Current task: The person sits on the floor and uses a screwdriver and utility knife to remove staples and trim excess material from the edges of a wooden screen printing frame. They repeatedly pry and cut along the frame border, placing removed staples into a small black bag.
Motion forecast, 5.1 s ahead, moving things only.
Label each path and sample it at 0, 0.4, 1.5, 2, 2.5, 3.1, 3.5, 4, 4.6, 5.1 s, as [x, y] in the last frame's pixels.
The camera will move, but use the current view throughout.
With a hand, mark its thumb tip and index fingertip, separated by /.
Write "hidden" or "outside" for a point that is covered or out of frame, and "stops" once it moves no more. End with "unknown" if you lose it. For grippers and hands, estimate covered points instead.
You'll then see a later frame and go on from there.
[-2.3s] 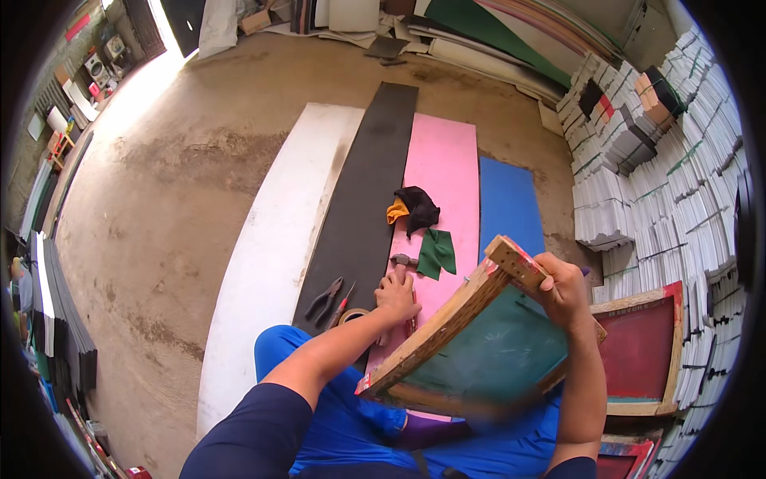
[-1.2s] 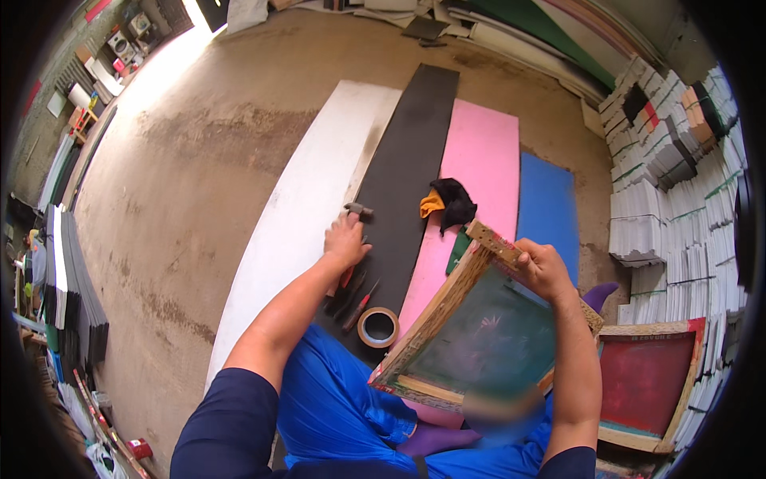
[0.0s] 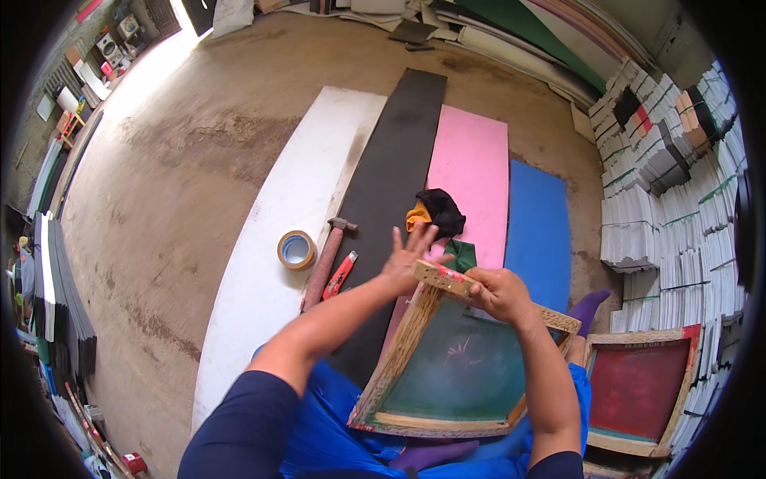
wooden screen frame with green mesh: [461, 357] [474, 357] [470, 340] [473, 335] [470, 334] [470, 336] [471, 334] [473, 338] [470, 332] [474, 329]
red-handled screwdriver: [349, 321] [349, 321] [349, 321] [349, 321] [349, 321] [367, 311] [443, 369] [459, 397] [493, 394] [521, 390]
black and orange rag: [436, 213] [444, 208] [391, 183] stops
green cloth: [460, 255] [451, 244] [419, 204] stops
left hand: [435, 276]/[449, 254] [437, 239]/[439, 231] [396, 346]/[390, 314] [392, 352]/[383, 324] [345, 333]/[331, 315] [343, 331]/[344, 326] [377, 347]/[369, 337] [378, 349]/[374, 336] [370, 340]/[366, 323] [377, 350]/[372, 325]
right hand: [467, 284]/[470, 285] [479, 282]/[483, 284] [478, 331]/[490, 321] [432, 393]/[442, 383] [389, 358]/[393, 347] [364, 317]/[371, 308] [442, 372]/[445, 360] [447, 400]/[460, 387] [480, 387]/[487, 382] [511, 384]/[519, 381]

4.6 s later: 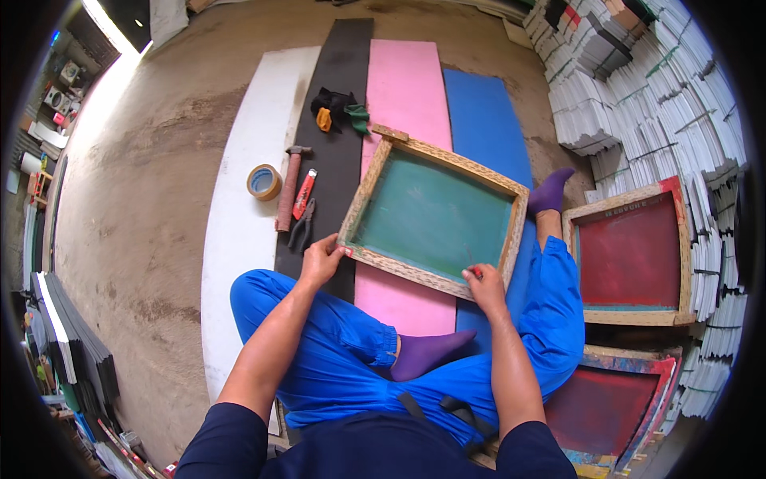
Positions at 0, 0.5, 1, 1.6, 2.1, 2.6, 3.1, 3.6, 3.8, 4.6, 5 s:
wooden screen frame with green mesh: [433, 213] [437, 212] [437, 213] [436, 214] [426, 217] [418, 213] [421, 203] [413, 186] stops
red-handled screwdriver: [476, 273] [506, 267] [510, 271] [507, 271] [508, 260] [497, 254] [486, 248] [475, 242] [484, 249] [473, 274] [475, 270]
left hand: [344, 249]/[337, 235] [353, 257]/[341, 232] [385, 274]/[384, 243] [391, 277]/[390, 246] [415, 301]/[415, 265] [388, 254]/[352, 256] [365, 211]/[337, 187] [381, 195]/[369, 172] [431, 266]/[429, 244] [435, 273]/[436, 256] [435, 273]/[436, 256]
right hand: [465, 274]/[471, 269] [498, 268]/[505, 265] [499, 268]/[509, 265] [494, 268]/[505, 266] [495, 256]/[504, 259] [493, 210]/[507, 188] [494, 230]/[506, 224] [462, 243]/[475, 244] [480, 255]/[483, 255] [472, 275]/[476, 276] [474, 272]/[477, 273]

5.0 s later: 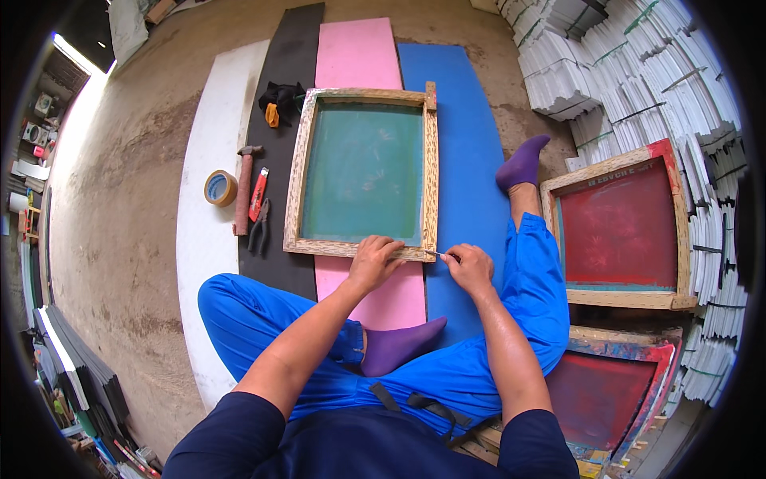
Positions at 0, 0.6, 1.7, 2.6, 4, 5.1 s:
red-handled screwdriver: [443, 255] [441, 255] [438, 255] [443, 246] [423, 241] [422, 246]
left hand: [402, 261]/[401, 243] [402, 261]/[401, 243] [404, 260]/[401, 244] [415, 252]/[403, 251] [401, 255]/[390, 258] [363, 254]/[356, 258]
right hand: [444, 257]/[449, 257] [442, 254]/[447, 254] [439, 255]/[444, 255] [444, 245]/[451, 250] [419, 240]/[424, 246] [414, 248]/[425, 247]

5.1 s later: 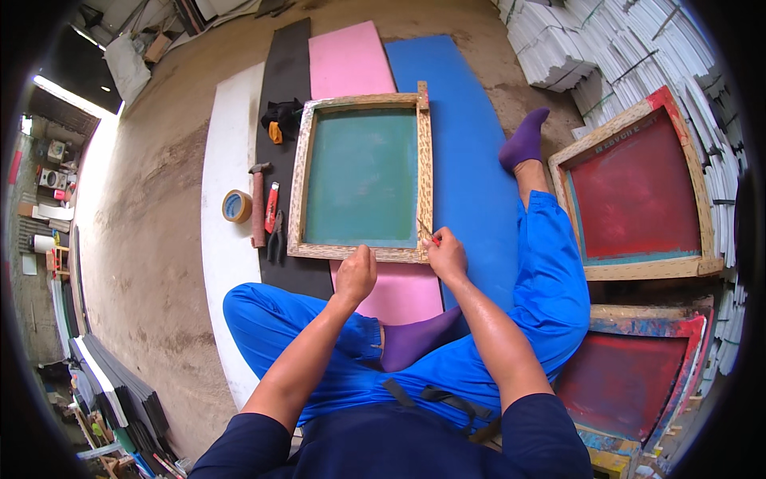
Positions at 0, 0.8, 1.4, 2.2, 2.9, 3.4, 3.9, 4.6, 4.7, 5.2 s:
red-handled screwdriver: [433, 238] [441, 240] [435, 241] [429, 240] [430, 260] [425, 262] [422, 260] [419, 259] [418, 259] [425, 253]
left hand: [374, 253]/[368, 258] [238, 228]/[246, 236] [421, 255]/[404, 259] [405, 265]/[399, 273] [408, 264]/[403, 272] [405, 262]/[404, 272] [401, 265]/[403, 270] [396, 273]/[394, 276] stops
right hand: [425, 241]/[436, 239] [430, 240]/[443, 242] [428, 241]/[441, 242] [423, 244]/[433, 247] [430, 263]/[434, 260] [415, 268]/[428, 254] [411, 268]/[424, 256] [421, 264]/[426, 264] [421, 263]/[425, 263] [418, 264]/[419, 263]

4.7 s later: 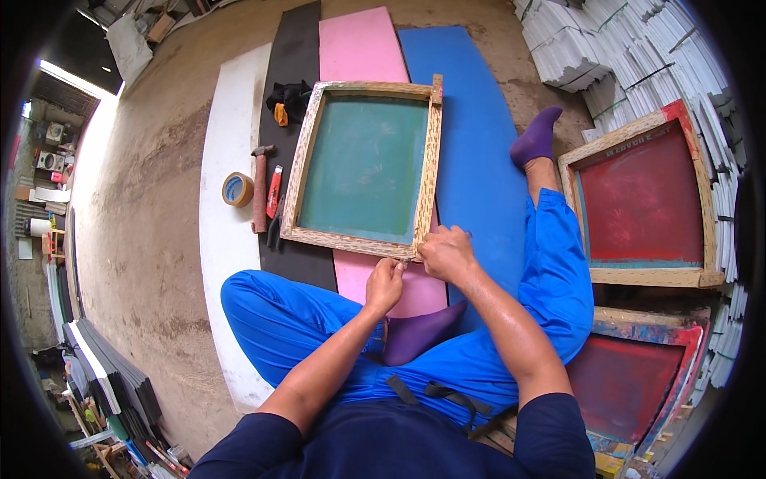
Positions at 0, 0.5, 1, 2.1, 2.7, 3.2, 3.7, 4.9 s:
red-handled screwdriver: [425, 250] [433, 245] [430, 245] [428, 258] [428, 261] [405, 270] [411, 262] hidden
left hand: [401, 264]/[398, 267] [401, 264]/[400, 268] [401, 264]/[399, 269] [394, 270]/[391, 272] [400, 269]/[396, 270] [403, 266]/[402, 267] [403, 266]/[400, 246] [542, 216]/[536, 228]
right hand: [428, 256]/[431, 255] [425, 256]/[426, 255] [424, 255]/[425, 254] [419, 261]/[422, 261] [417, 265]/[421, 266] [406, 271]/[407, 261] [414, 259]/[417, 257] [582, 237]/[574, 239]

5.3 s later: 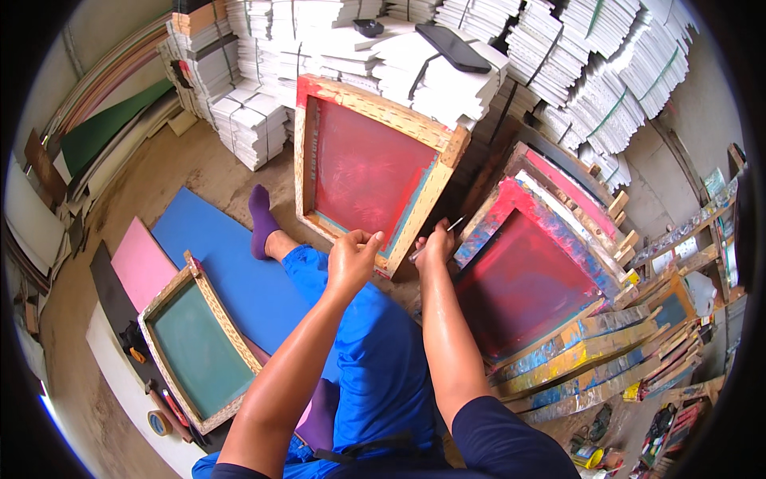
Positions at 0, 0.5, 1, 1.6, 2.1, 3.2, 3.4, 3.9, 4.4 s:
red-handled screwdriver: [431, 242] hidden hidden hidden [192, 353] [165, 446] [162, 454] [176, 458] [166, 446]
small black plastic bag: hidden hidden [457, 214] [425, 216] [183, 366] [179, 470] [186, 470] [183, 471] [177, 467]
left hand: [382, 233]/[375, 244] [391, 233]/[383, 243] [378, 235]/[373, 248] [351, 245]/[353, 252] [166, 360]/[175, 358] [175, 477]/[180, 477] [189, 472]/[186, 468] [180, 466]/[176, 463] [173, 468]/[175, 469]
right hand: [444, 219]/[445, 218] [443, 208]/[444, 207] [457, 204]/[454, 207] [425, 221]/[424, 231] [183, 363]/[189, 368] [170, 457]/[173, 450] [171, 468]/[176, 463] [184, 471]/[187, 467] [174, 462]/[174, 457]

